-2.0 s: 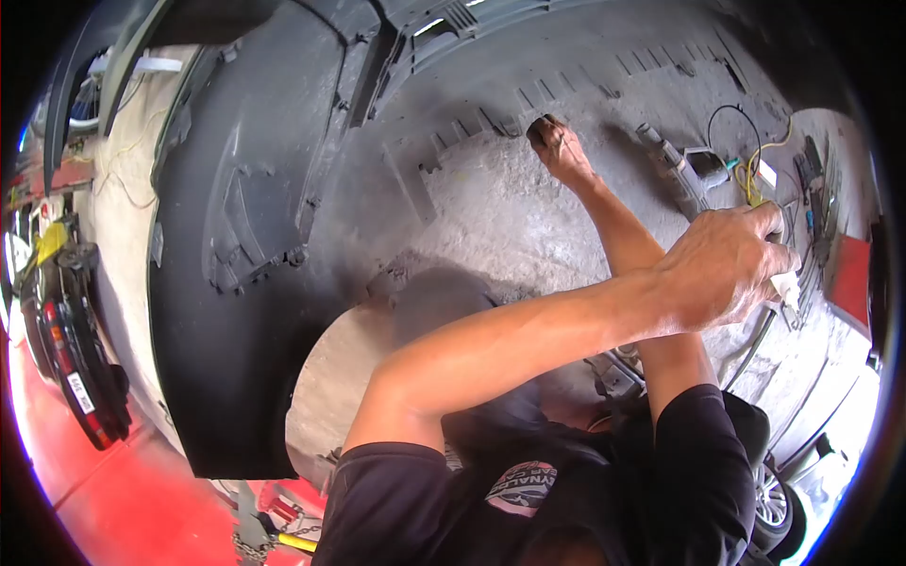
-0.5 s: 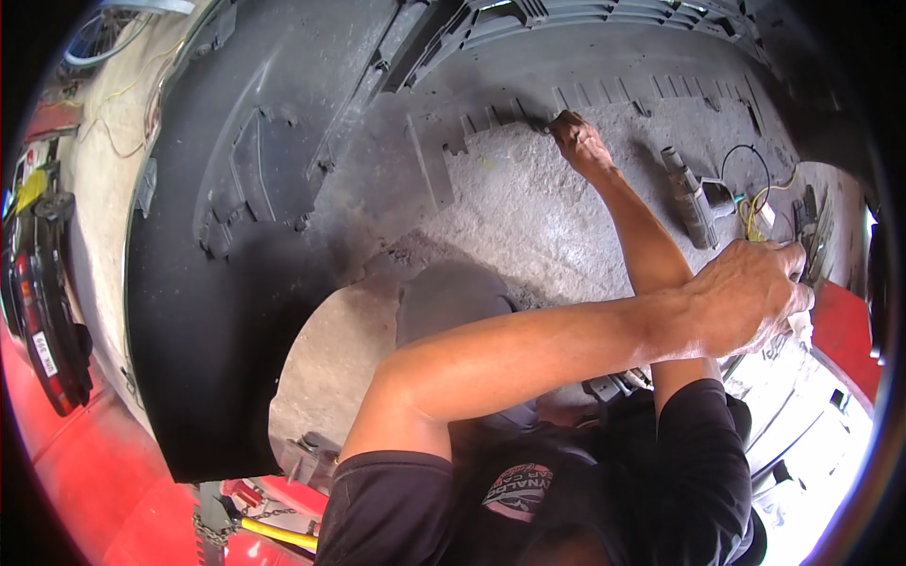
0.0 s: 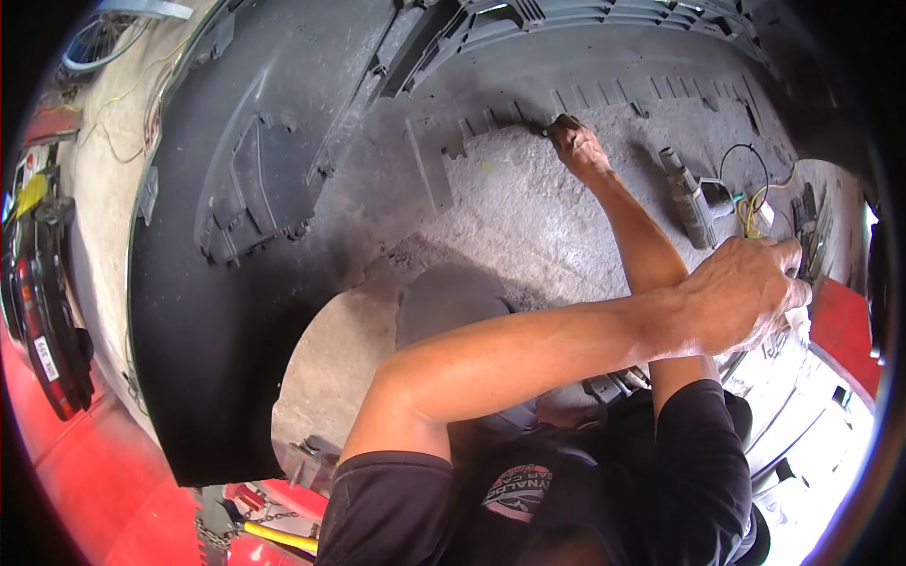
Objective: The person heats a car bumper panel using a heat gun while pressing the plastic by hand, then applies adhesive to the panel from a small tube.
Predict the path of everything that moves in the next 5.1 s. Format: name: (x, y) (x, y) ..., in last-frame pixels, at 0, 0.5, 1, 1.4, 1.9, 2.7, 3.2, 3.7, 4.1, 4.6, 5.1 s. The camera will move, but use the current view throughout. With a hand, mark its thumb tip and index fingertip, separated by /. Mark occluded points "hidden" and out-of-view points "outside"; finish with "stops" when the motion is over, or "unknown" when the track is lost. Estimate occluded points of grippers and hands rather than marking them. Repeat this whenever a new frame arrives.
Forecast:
small white adhesive tube: (798, 320) (797, 313) (788, 262) (604, 105) (530, 138) (535, 137) stops
left hand: (776, 327)/(786, 296) (777, 321)/(789, 289) (761, 269)/(775, 242) (609, 123)/(607, 104) (528, 152)/(523, 132) (526, 147)/(523, 138) stops
right hand: (555, 132)/(552, 133) (555, 134)/(553, 134) (576, 150)/(574, 140) (597, 261)/(602, 240) (593, 265)/(600, 234) (591, 263)/(600, 231) stops

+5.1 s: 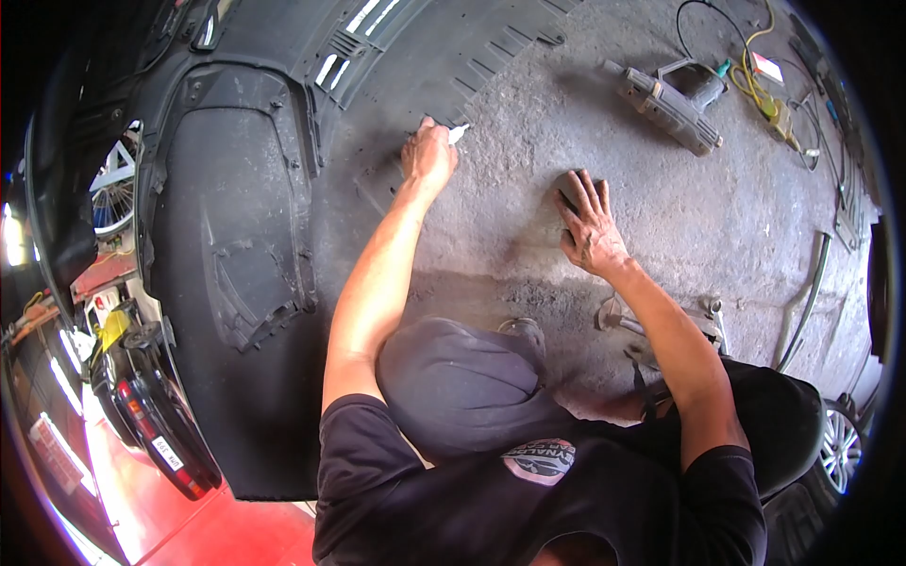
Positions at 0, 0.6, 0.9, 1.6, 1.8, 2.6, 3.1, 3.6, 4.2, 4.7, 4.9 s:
small white adhesive tube: (456, 134) (443, 128) (465, 109) (690, 132) (722, 130) (729, 148) (729, 138) (719, 127) (714, 125) (708, 134) (689, 148)
left hand: (447, 148)/(442, 145) (453, 140)/(437, 124) (476, 121)/(462, 101) (691, 152)/(695, 124) (722, 148)/(726, 122) (733, 166)/(730, 144) (732, 158)/(732, 133) (723, 149)/(720, 122) (719, 150)/(716, 124) (714, 165)/(709, 130) (692, 169)/(692, 140)
right hand: (573, 233)/(560, 191) (576, 228)/(560, 197) (675, 269)/(674, 265) (714, 313)/(713, 315) (770, 312)/(770, 313) (737, 321)/(742, 309) (738, 311)/(740, 308) (736, 316)/(741, 304) (735, 311)/(741, 305) (733, 306)/(737, 305) (733, 306)/(741, 298)

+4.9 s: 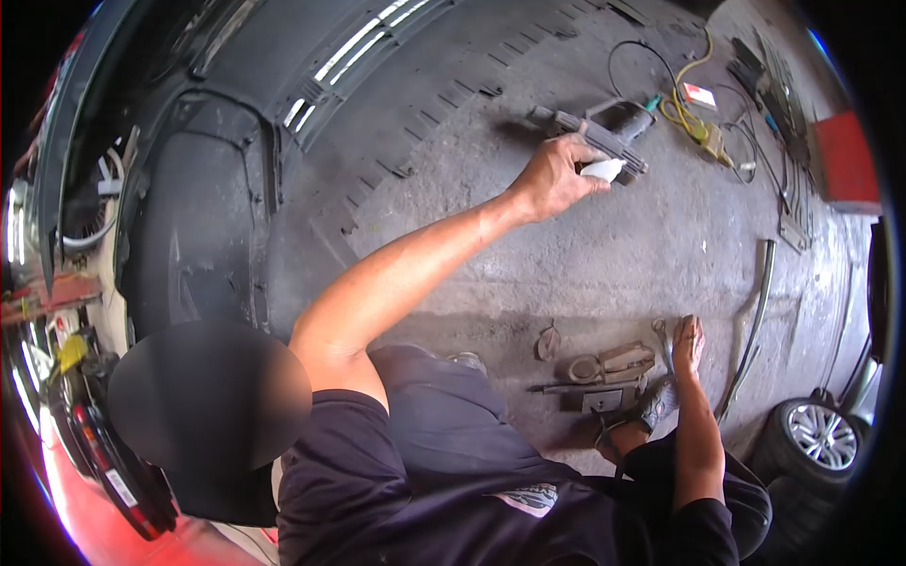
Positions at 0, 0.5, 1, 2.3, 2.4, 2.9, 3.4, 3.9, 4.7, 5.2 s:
small white adhesive tube: (603, 170) (478, 177) (478, 180) (478, 181) (478, 180) (479, 180) (477, 178) (477, 180) (477, 180) (483, 98)
left hand: (607, 188)/(606, 163) (488, 184)/(481, 173) (488, 183)/(480, 171) (490, 186)/(482, 173) (489, 186)/(482, 172) (490, 186)/(482, 173) (488, 183)/(482, 171) (490, 186)/(482, 173) (489, 185)/(479, 173) (486, 108)/(476, 95)
right hand: (679, 326)/(687, 317) (597, 170)/(603, 161) (506, 88)/(513, 84) (508, 86)/(515, 83) (507, 87)/(512, 82) (505, 90)/(509, 84) (505, 87)/(512, 86) (508, 86)/(512, 86) (534, 137)/(533, 127) (557, 250)/(552, 219)

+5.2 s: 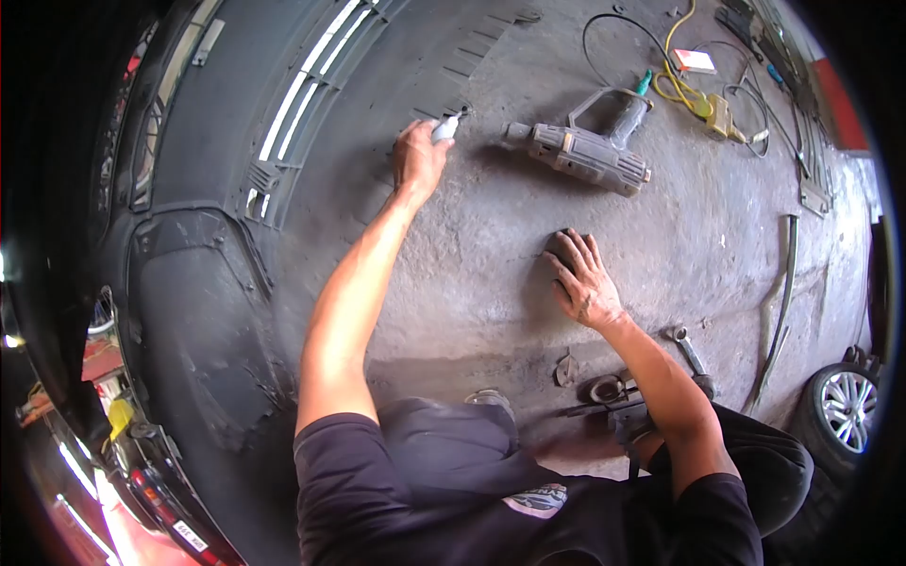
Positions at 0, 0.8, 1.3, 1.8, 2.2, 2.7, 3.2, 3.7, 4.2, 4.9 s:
small white adhesive tube: (446, 129) (453, 121) (454, 118) (453, 118) (453, 117) (453, 117) (455, 116) (447, 121) (478, 129) (455, 139)
left hand: (451, 140)/(437, 126) (452, 131)/(443, 118) (450, 130)/(443, 117) (450, 129)/(443, 114) (451, 127)/(443, 114) (447, 126)/(443, 115) (449, 125)/(446, 115) (455, 128)/(442, 118) (485, 135)/(471, 121) (462, 147)/(449, 133)
right hand: (560, 285)/(549, 253) (558, 290)/(550, 253) (559, 290)/(550, 254) (559, 291)/(550, 253) (558, 290)/(549, 253) (558, 290)/(549, 254) (558, 292)/(549, 254) (567, 298)/(563, 267) (723, 335)/(731, 316) (706, 332)/(709, 329)

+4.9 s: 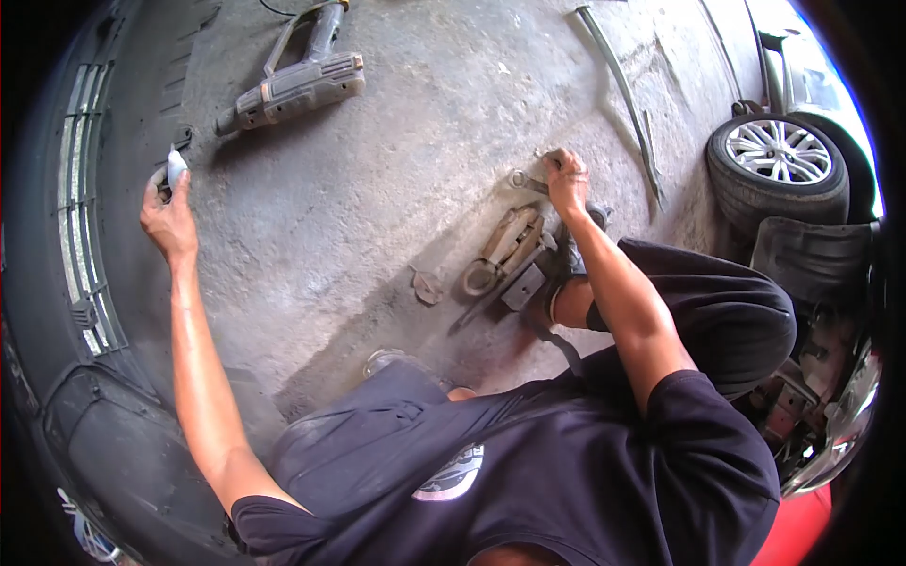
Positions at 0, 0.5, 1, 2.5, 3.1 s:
small white adhesive tube: (176, 168) (187, 162) (221, 219) (230, 244) (229, 243)
left hand: (182, 171)/(170, 168) (195, 164)/(182, 159) (229, 225)/(216, 217) (237, 240)/(224, 240) (238, 240)/(223, 240)
right hand: (547, 162)/(549, 157) (537, 158)/(542, 153) (526, 135)/(529, 132) (199, 125)/(194, 119) (192, 126)/(195, 116)

